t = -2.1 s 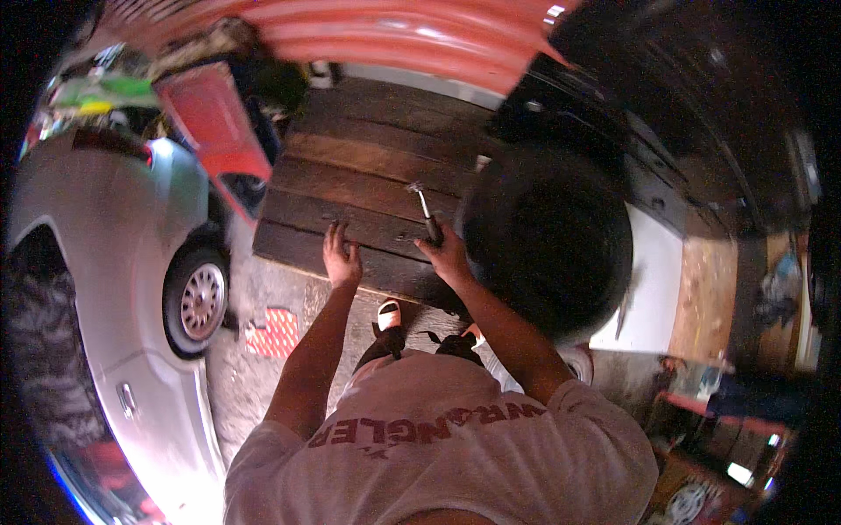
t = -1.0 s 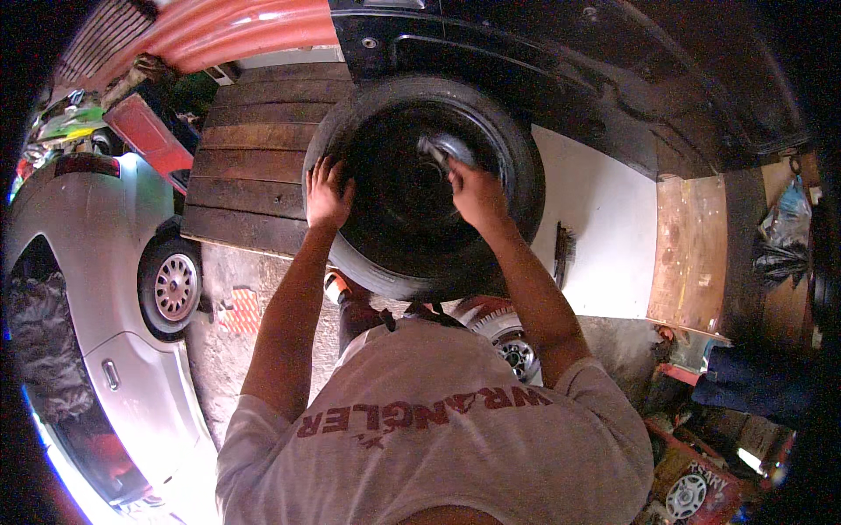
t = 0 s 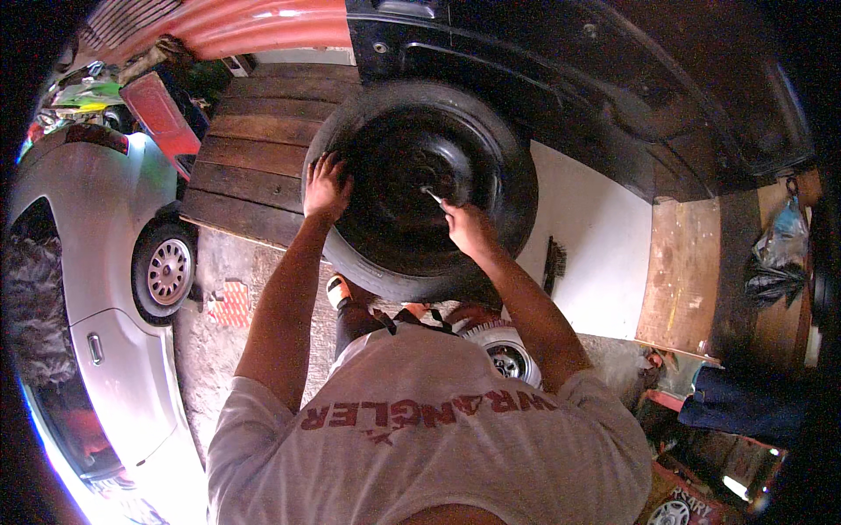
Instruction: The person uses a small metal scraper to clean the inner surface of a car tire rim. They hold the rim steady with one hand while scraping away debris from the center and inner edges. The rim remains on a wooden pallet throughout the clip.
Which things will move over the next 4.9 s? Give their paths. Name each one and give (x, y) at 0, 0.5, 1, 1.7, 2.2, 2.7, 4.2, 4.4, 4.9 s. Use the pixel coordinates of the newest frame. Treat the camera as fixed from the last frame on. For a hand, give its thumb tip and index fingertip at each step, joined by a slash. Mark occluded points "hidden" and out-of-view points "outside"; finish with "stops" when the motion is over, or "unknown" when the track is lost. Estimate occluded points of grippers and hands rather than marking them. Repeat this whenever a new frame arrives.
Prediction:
small metal scraper brush with black handle: (440, 202) (445, 217) (440, 201) (447, 204) (468, 178) (463, 174) (432, 169) (412, 187) (432, 182)
right hand: (448, 218)/(443, 206) (454, 227)/(447, 215) (451, 216)/(447, 201) (462, 216)/(450, 203) (472, 189)/(468, 175) (467, 193)/(465, 177) (430, 186)/(427, 176) (420, 194)/(415, 180) (439, 195)/(435, 179)

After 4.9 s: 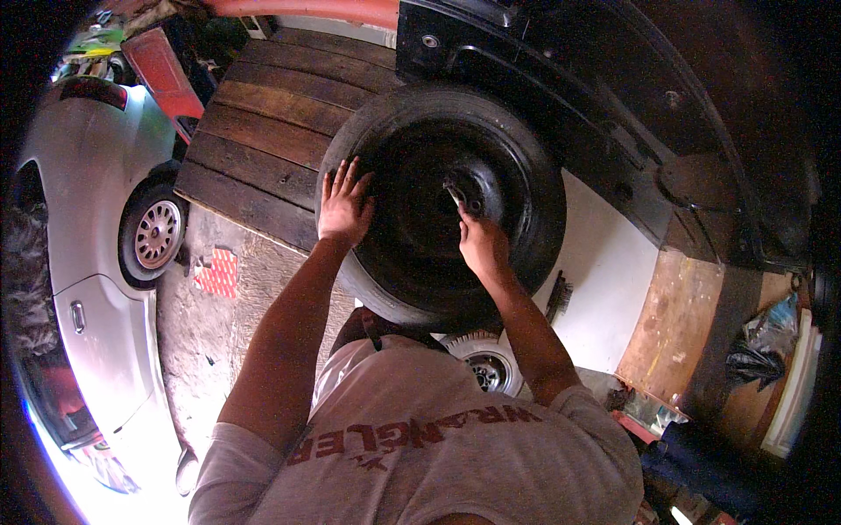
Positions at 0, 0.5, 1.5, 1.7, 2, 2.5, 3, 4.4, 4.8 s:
small metal scraper brush with black handle: (459, 205) (479, 195) (497, 200) (486, 200) (488, 203) (497, 213) (492, 220) (494, 212) (481, 228)
right hand: (463, 220)/(462, 202) (475, 206)/(479, 192) (500, 213)/(495, 197) (497, 224)/(489, 203) (499, 225)/(492, 209) (499, 237)/(496, 219) (489, 237)/(491, 220) (488, 234)/(490, 219) (485, 248)/(486, 234)

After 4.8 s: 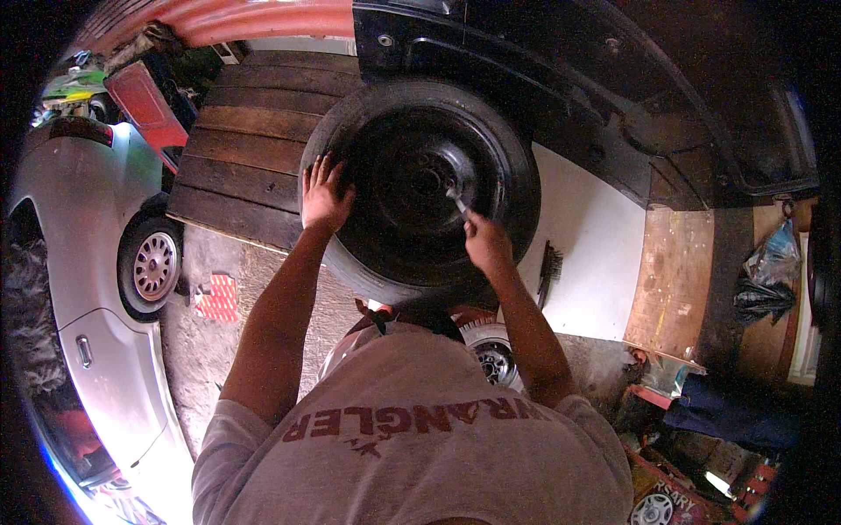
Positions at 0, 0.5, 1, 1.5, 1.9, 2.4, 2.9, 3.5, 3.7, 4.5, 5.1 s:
small metal scraper brush with black handle: (461, 206) (456, 199) (465, 197) (454, 217) (468, 196) (466, 208) (456, 222) (449, 221) (460, 203) (454, 193) (443, 172)
right hand: (467, 225)/(467, 212) (460, 217)/(460, 202) (466, 218)/(463, 199) (468, 234)/(463, 214) (479, 213)/(471, 199) (474, 226)/(470, 212) (457, 238)/(461, 227) (458, 233)/(458, 218) (460, 222)/(462, 204) (455, 211)/(456, 194) (447, 189)/(444, 168)

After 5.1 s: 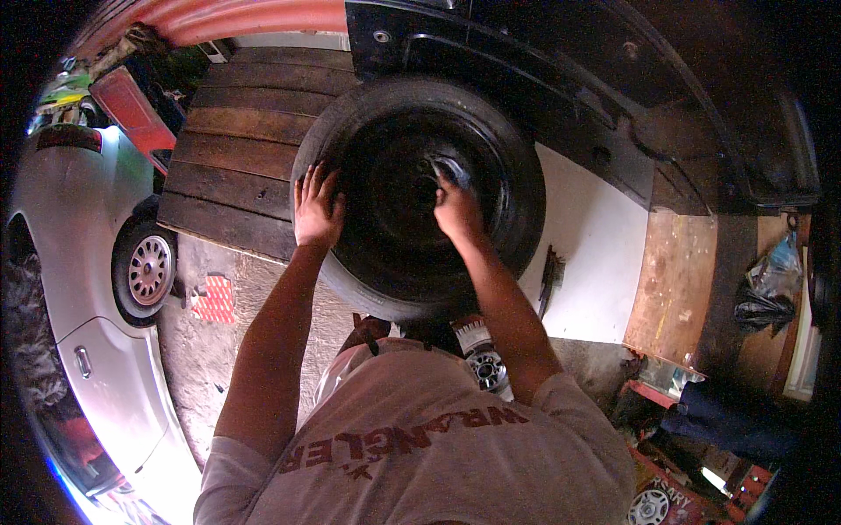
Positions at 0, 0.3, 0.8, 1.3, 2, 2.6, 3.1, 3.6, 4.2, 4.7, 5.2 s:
small metal scraper brush with black handle: (438, 176) (429, 180) (433, 183) (419, 186) (449, 166) (528, 178) (452, 159) (446, 157) (460, 148) (454, 152) (438, 152)
car tire on black steel rim: (418, 197) (414, 195) (411, 198) (412, 199) (418, 196) (421, 201) (415, 195) (410, 195) (419, 191) (409, 193) (388, 202)
left hand: (339, 196)/(333, 169) (332, 196)/(327, 171) (334, 193)/(327, 167) (319, 226)/(287, 211) (344, 239)/(294, 238) (342, 220)/(315, 200) (373, 199)/(357, 171) (373, 189)/(350, 171) (375, 183)/(360, 169) (378, 179)/(364, 165) (347, 182)/(328, 181)
right hand: (442, 194)/(438, 171) (435, 194)/(433, 177) (440, 202)/(436, 185) (428, 199)/(422, 180) (463, 184)/(464, 164) (528, 200)/(536, 188) (457, 185)/(474, 174) (455, 177)/(468, 165) (454, 176)/(463, 165) (457, 178)/(467, 166) (438, 184)/(442, 173)

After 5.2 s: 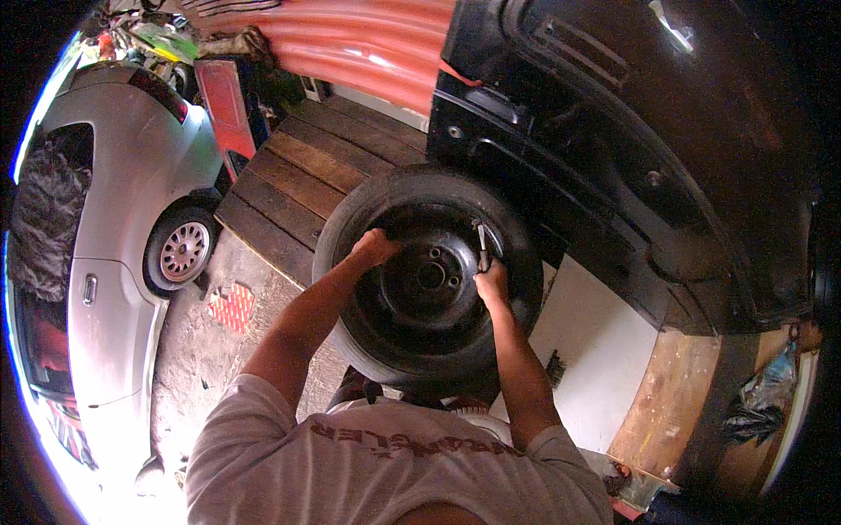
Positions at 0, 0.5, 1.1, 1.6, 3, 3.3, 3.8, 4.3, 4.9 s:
small metal scraper brush with black handle: (482, 245) (436, 216) (441, 220) (421, 233) (428, 267) (425, 266) (410, 281) (399, 279) (389, 275)
car tire on black steel rim: (427, 277) (382, 255) stops
left hand: (397, 249)/(381, 242) (351, 224)/(343, 225) (322, 227)/(321, 213) (327, 274)/(306, 250) (320, 256)/(293, 232) (320, 252)/(294, 229) (307, 260)/(280, 243) (303, 277)/(285, 262) (303, 280)/(287, 265)
right hand: (474, 274)/(480, 264) (434, 247)/(439, 240) (435, 249)/(444, 238) (430, 243)/(429, 229) (439, 277)/(436, 261) (433, 286)/(430, 272) (415, 291)/(409, 278) (407, 287)/(397, 274) (401, 285)/(388, 269)

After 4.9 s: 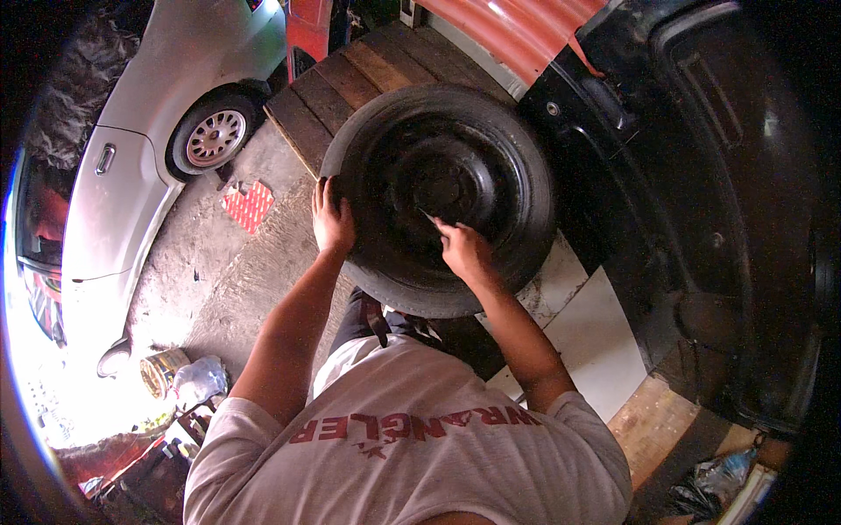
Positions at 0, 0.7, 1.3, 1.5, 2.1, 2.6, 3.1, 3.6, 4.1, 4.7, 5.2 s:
small metal scraper brush with black handle: (435, 222) (442, 186) (432, 185) (450, 175) (444, 178) (449, 184) (446, 216) (443, 213) (443, 202) (450, 220) (463, 226)
left hand: (343, 199)/(330, 178) (344, 208)/(330, 186) (343, 202)/(330, 180) (344, 201)/(329, 179) (385, 197)/(382, 172) (380, 198)/(377, 173) stops
right hand: (445, 237)/(437, 217) (446, 208)/(446, 190) (439, 206)/(435, 187) (455, 190)/(454, 172) (448, 193)/(444, 177) (455, 200)/(448, 184) (465, 235)/(450, 217) (458, 234)/(444, 215) (452, 219)/(444, 199) (465, 238)/(452, 219) (474, 247)/(467, 225)

